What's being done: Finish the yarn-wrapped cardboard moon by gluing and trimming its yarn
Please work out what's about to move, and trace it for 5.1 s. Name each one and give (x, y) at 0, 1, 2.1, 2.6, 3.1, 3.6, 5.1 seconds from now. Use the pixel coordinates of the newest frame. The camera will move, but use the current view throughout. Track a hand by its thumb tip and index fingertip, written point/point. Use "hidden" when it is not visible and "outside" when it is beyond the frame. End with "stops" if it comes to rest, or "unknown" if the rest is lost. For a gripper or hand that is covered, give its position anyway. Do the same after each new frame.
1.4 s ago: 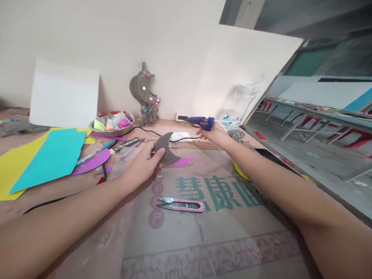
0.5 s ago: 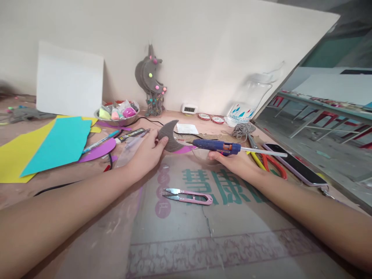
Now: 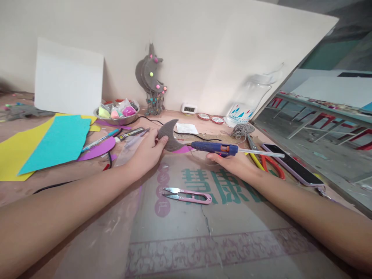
gray yarn-wrapped purple crescent moon: (170, 140) (170, 141) (171, 141) (170, 140) (174, 145) (177, 148) (174, 138)
blue hot glue gun: (216, 148) (214, 150) hidden (204, 119) stops
left hand: (167, 137)/(168, 138) (167, 137)/(166, 139) (169, 138)/(168, 141) (167, 136)/(166, 140) (170, 140)/(168, 145) (174, 145)/(171, 150) (174, 135)/(170, 150)

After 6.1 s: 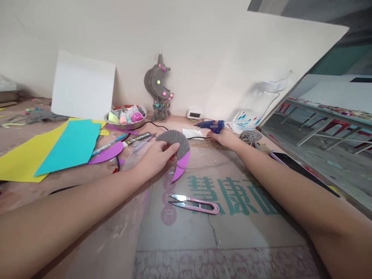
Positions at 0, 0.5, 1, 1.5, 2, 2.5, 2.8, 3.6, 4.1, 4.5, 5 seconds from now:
blue hot glue gun: (213, 126) (227, 149) (214, 162) (211, 166) (210, 166) (211, 166) (212, 167) (212, 165) (213, 163) (215, 161) (216, 158)
right hand: (208, 133)/(211, 133) (218, 153)/(213, 159) (205, 169)/(212, 170) (202, 174)/(209, 172) (201, 173)/(211, 173) (201, 173)/(212, 173) (202, 173)/(212, 173) (202, 171)/(212, 171) (203, 167)/(211, 168) (205, 165)/(210, 165) (207, 162)/(210, 160)

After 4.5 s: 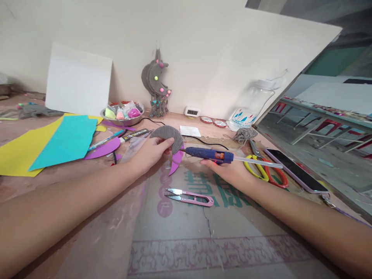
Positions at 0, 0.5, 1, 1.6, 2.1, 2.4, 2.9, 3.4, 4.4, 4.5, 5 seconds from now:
blue hot glue gun: (210, 155) (212, 153) (213, 151) (213, 151) (218, 145) (216, 148) (215, 149) (214, 148) (212, 122) (208, 119) (203, 124)
right hand: (201, 159)/(206, 160) (203, 157)/(206, 156) (205, 155)/(207, 151) (205, 154)/(206, 153) (209, 148)/(214, 160) (209, 152)/(216, 164) (208, 151)/(207, 153) (208, 151)/(206, 154) (209, 124)/(210, 130) (205, 122)/(207, 129) (206, 131)/(208, 132)

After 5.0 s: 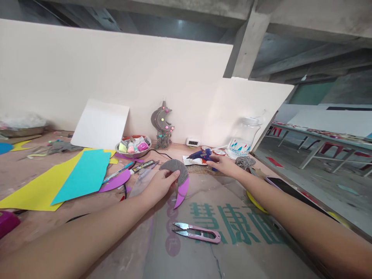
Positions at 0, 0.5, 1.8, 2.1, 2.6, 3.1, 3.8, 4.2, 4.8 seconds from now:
gray yarn-wrapped purple crescent moon: (182, 171) (182, 171) (183, 173) (182, 173) (185, 176) stops
left hand: (181, 170)/(176, 183) (180, 169)/(176, 182) (183, 173)/(177, 186) (181, 173)/(176, 185) (184, 178)/(177, 189) (184, 178)/(178, 189) (186, 178)/(178, 189) (184, 175)/(177, 187) (186, 179)/(179, 191)
right hand: (206, 161)/(208, 162) (205, 170)/(206, 174) (195, 181)/(196, 185) (194, 183)/(195, 186) (195, 183)/(195, 185) (195, 182)/(194, 185) (196, 182)/(193, 184) (196, 182)/(191, 179) (194, 186)/(192, 189)

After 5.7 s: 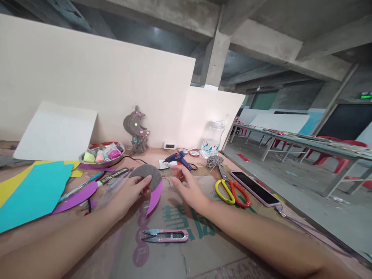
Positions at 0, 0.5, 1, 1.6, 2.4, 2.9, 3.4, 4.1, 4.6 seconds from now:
pink thread snips: (166, 236) (166, 236) (166, 236) (166, 236) (166, 236) (166, 236) (166, 236) (166, 236) (166, 197)
right hand: (172, 178)/(170, 170) (171, 184)/(170, 192) (167, 188)/(164, 191) (165, 187)/(165, 191) (162, 189)/(162, 194) (168, 188)/(169, 190) (175, 176)/(170, 173) (163, 218)/(163, 208) (168, 197)/(159, 196)

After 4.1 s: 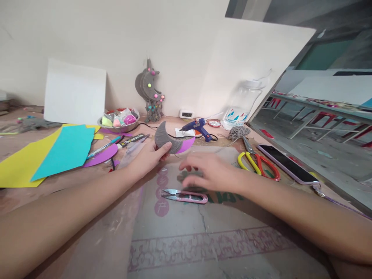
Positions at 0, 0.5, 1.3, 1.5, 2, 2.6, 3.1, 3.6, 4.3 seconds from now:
pink thread snips: (186, 196) (187, 162) (190, 149) (189, 151) (192, 148) (189, 151) (190, 158) (182, 185) (182, 185)
right hand: (185, 181)/(183, 172) (190, 162)/(180, 161) (188, 153)/(187, 145) (188, 154)/(187, 146) (191, 152)/(188, 144) (190, 153)/(187, 146) (194, 161)/(189, 152) (190, 164)/(188, 162) (207, 139)/(208, 128)

